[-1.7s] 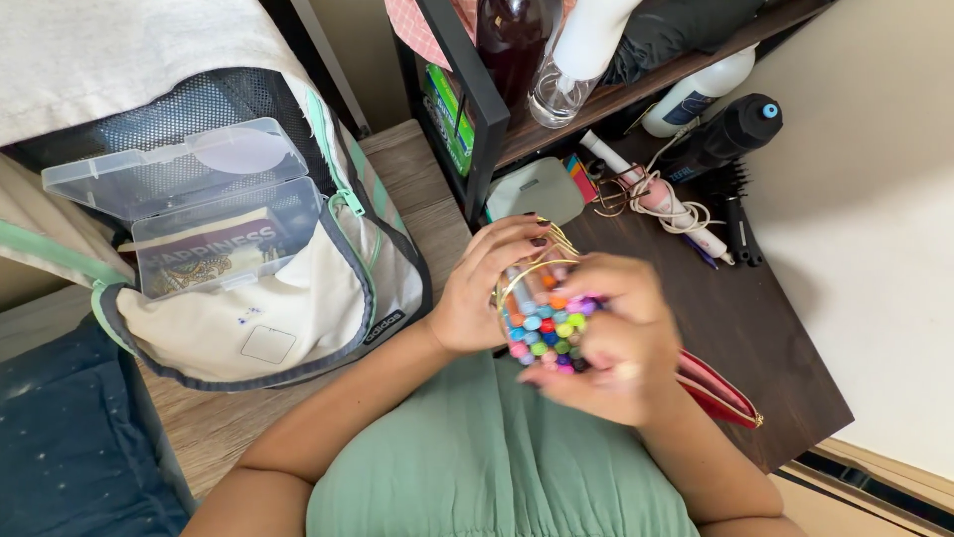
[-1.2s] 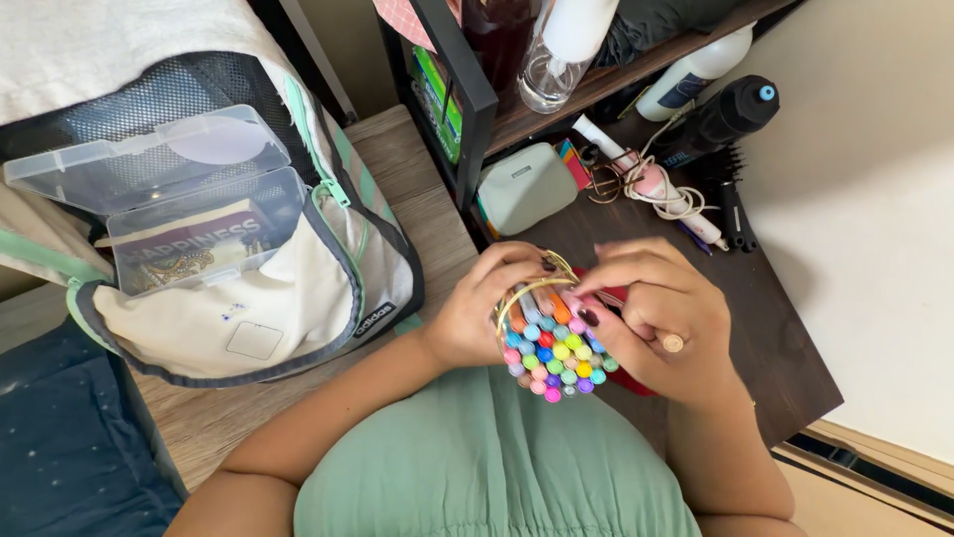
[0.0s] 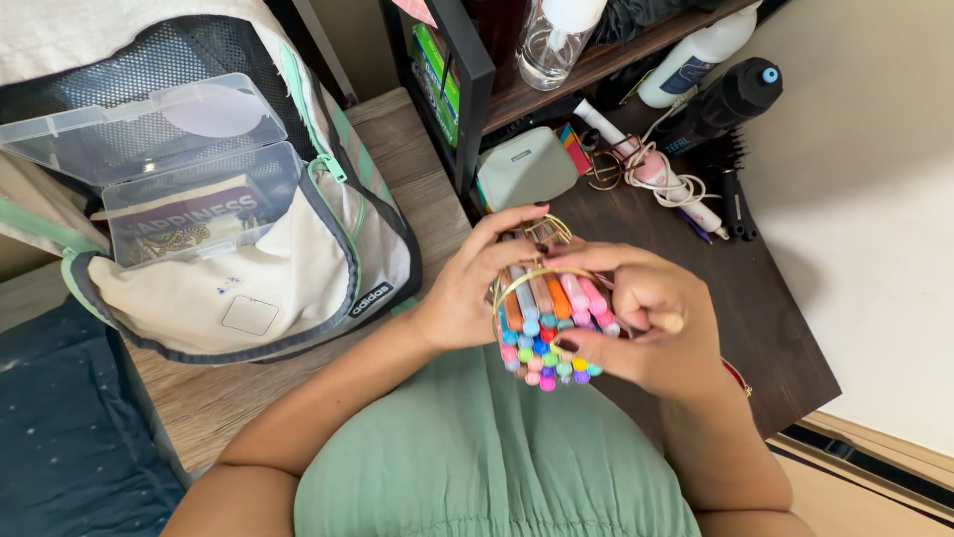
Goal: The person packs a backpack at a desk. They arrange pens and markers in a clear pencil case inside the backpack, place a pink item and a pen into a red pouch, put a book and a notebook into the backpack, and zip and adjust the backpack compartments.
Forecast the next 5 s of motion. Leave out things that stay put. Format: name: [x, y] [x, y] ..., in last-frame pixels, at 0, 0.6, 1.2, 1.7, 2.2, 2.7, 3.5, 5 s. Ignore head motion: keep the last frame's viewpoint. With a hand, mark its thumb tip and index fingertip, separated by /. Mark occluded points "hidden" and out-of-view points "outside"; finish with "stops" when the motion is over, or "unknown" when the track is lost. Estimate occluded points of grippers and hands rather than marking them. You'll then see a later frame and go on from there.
gold wire cup of colored markers: [552, 303] [551, 276] [563, 285] [567, 303] [571, 294] [647, 216] [611, 239] [612, 189]
peach marker: [666, 321] [691, 382] [666, 372] [711, 356] [649, 244] [714, 177] hidden hidden
left hand: [546, 318]/[539, 249] [532, 274]/[517, 245] [548, 302]/[540, 245] [557, 328]/[548, 246] [569, 339]/[565, 252] [647, 247]/[661, 167] [632, 253]/[638, 197] [147, 303]/[120, 277]
right hand: [568, 339]/[655, 330] [914, 528]/[805, 438] [730, 396]/[662, 357] [705, 290]/[643, 323] [613, 199]/[608, 254] [739, 167]/[687, 163] [654, 199]/[644, 185] [265, 251]/[216, 185]

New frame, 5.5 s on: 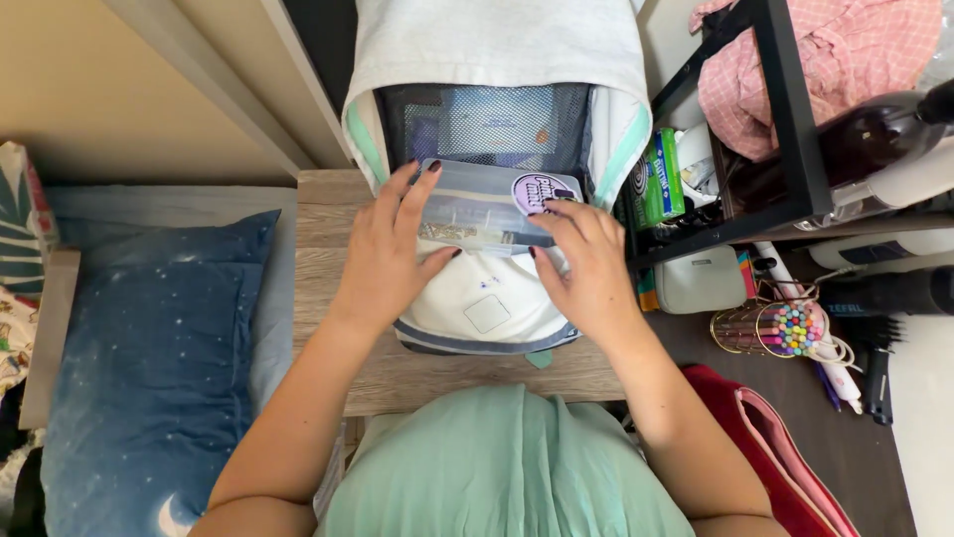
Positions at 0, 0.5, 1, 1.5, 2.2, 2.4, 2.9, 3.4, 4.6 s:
clear plastic pencil case with purple sticker: [492, 209] [473, 200] [574, 296] [728, 413] [790, 426] [779, 393] [776, 376] [758, 291] [723, 287]
left hand: [453, 254]/[436, 171] [467, 237]/[447, 157] [521, 322]/[535, 290] [732, 436]/[753, 441] [813, 483]/[845, 459] [808, 477]/[841, 402] [799, 452]/[849, 388] [750, 334]/[809, 301] [493, 320]/[484, 274]
right hand: [538, 252]/[535, 216] [513, 251]/[514, 174] [667, 359]/[697, 312] [843, 502]/[914, 485] [912, 468]/[890, 400] [889, 438]/[912, 389] [849, 416]/[850, 363] [832, 389]/[894, 360] [566, 266]/[552, 243]

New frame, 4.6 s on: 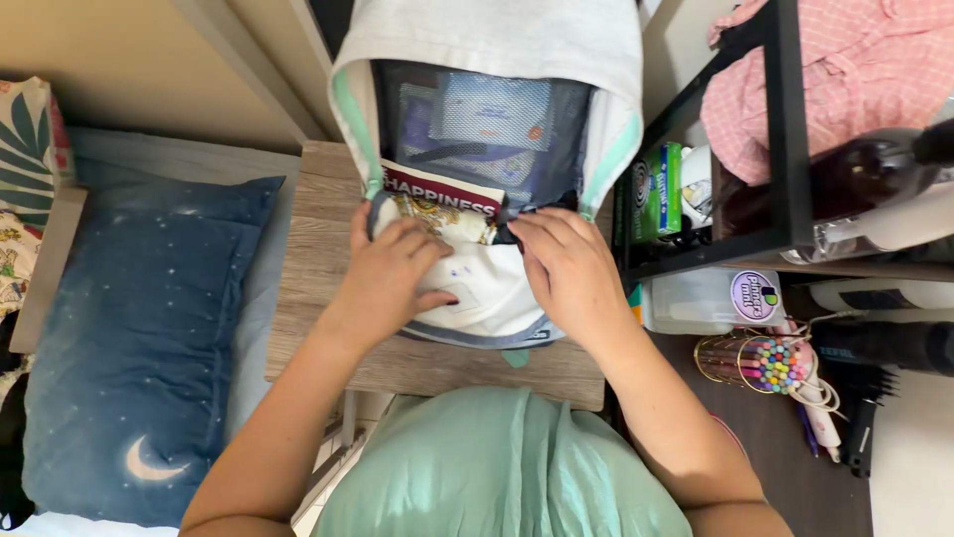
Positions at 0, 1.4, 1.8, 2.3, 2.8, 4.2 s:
gold and white sequined pouch: [444, 224] [663, 430] outside outside hidden hidden
red zippered pouch: [726, 433] [726, 433] [726, 433] outside outside [733, 389]
left hand: [452, 297]/[447, 249] [678, 436]/[694, 422] outside [722, 502]/[779, 491] [723, 493]/[788, 490] [401, 148]/[407, 90]
right hand: [528, 249]/[515, 222] [680, 480]/[696, 441] outside outside [691, 454]/[700, 433] [516, 88]/[511, 22]

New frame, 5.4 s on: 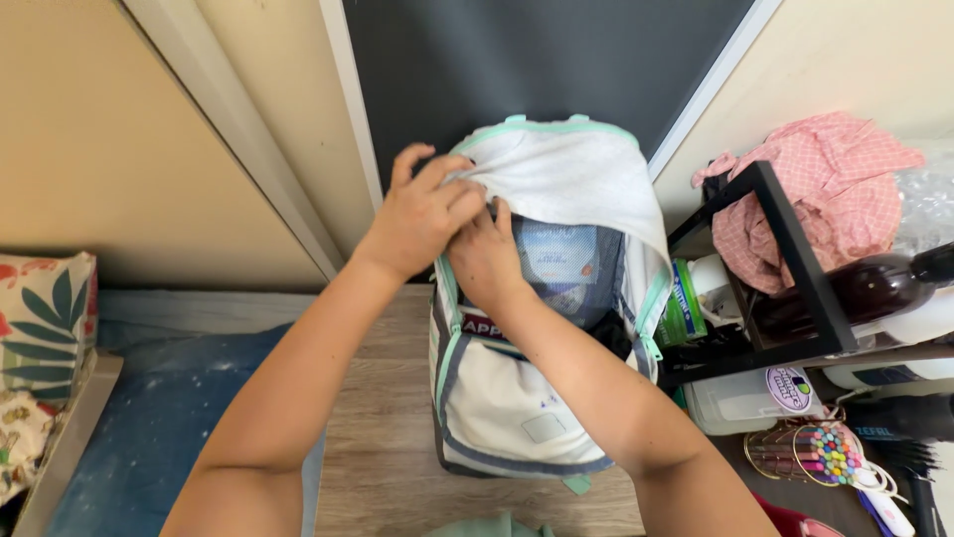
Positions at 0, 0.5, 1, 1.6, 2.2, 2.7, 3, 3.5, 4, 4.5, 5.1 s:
red zippered pouch: [797, 521] [797, 521] [797, 521] [797, 521] [797, 521] [797, 521] [797, 521] outside outside outside outside
white backpack with mint trim: [544, 298] [550, 303] [542, 304] [546, 296] [532, 292] [504, 314] stops
light blue wipes packet: [558, 254] [558, 254] [558, 254] [558, 254] [550, 225] [642, 241] [706, 452] outside outside outside outside
left hand: [469, 207]/[474, 201] [483, 183]/[498, 168] [484, 192]/[508, 167] [517, 220]/[529, 209] [517, 218]/[505, 218] [611, 245]/[626, 232] [730, 478]/[774, 459] outside outside outside [517, 432]/[524, 398]
right hand: [459, 248]/[454, 218] [469, 244]/[467, 220] [557, 230]/[552, 226] [650, 205]/[650, 200] [588, 246]/[577, 240] [636, 271]/[661, 226] [731, 484]/[736, 462] outside outside outside [602, 427]/[600, 385]

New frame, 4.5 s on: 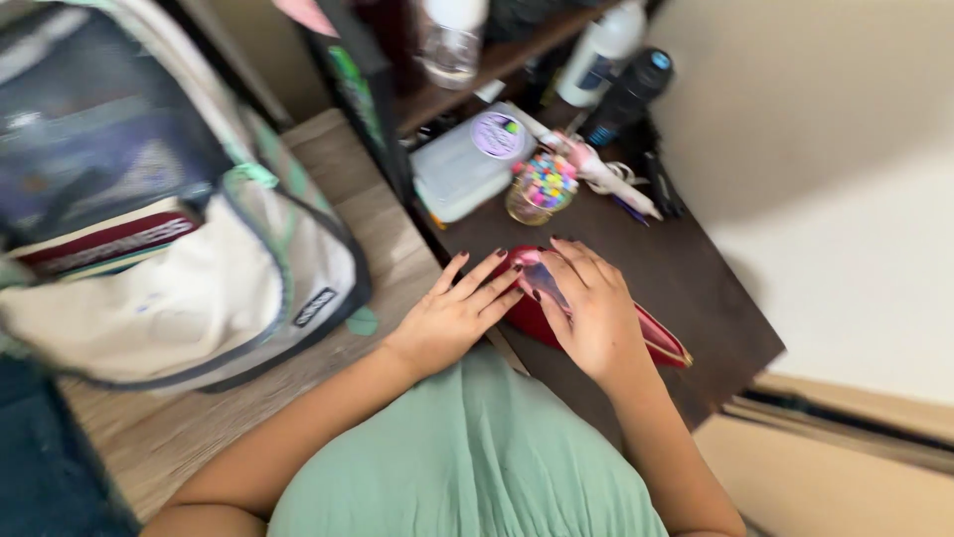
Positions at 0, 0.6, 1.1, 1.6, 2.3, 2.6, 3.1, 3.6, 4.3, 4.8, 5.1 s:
holographic mint notebook: hidden hidden hidden hidden outside outside outside outside [376, 297] [472, 247] [626, 313]
left hand: [489, 320]/[516, 291] [65, 322]/[13, 286] outside outside outside outside outside outside [331, 313]/[355, 291] [444, 292]/[444, 271] [576, 324]/[581, 296]
right hand: [545, 296]/[545, 257] [101, 261]/[22, 218] outside [55, 150]/[42, 137] outside outside outside outside [412, 332]/[403, 300] [592, 337]/[599, 318] [623, 359]/[633, 323]

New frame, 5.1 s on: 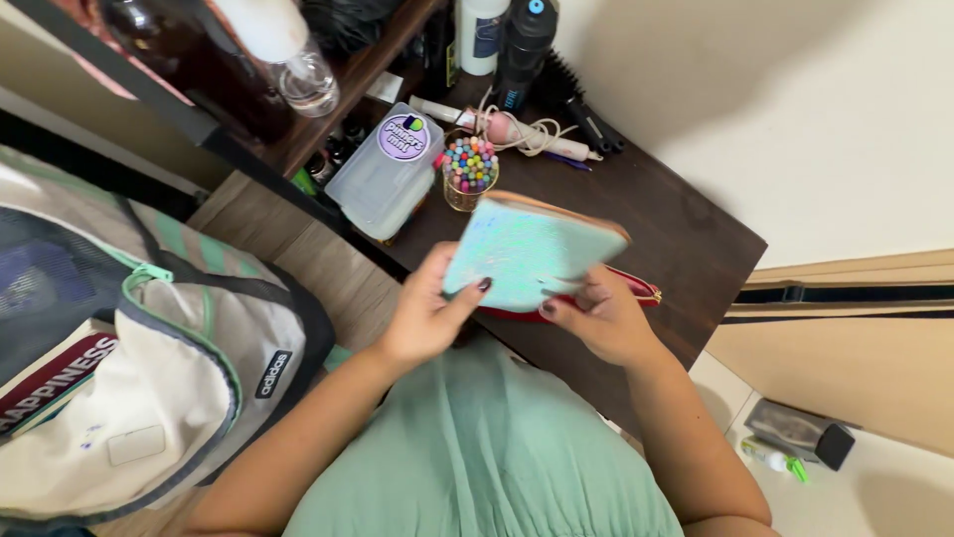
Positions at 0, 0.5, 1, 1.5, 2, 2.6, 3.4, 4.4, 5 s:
red zippered pouch: [566, 298] [547, 273] [533, 273] [539, 268] [528, 264] [536, 257] [458, 265] [171, 299] [171, 299]
holographic mint notebook: [532, 255] [572, 206] [533, 201] [520, 182] [523, 188] [508, 170] stops
purple plastic packet: [37, 279] [37, 279] [37, 279] [37, 279] [37, 279] [37, 279] [37, 279] [37, 279] outside
left hand: [485, 283]/[483, 254] [491, 304]/[499, 297] [499, 317]/[516, 304] [458, 290]/[473, 279] [439, 280]/[448, 263] [462, 240]/[464, 225] [406, 254]/[400, 221] outside outside
right hand: [550, 301]/[549, 262] [628, 238]/[608, 204] [542, 205]/[526, 200] [555, 195]/[524, 187] [548, 204]/[527, 198] [548, 207]/[524, 186] [494, 230]/[489, 208] outside outside

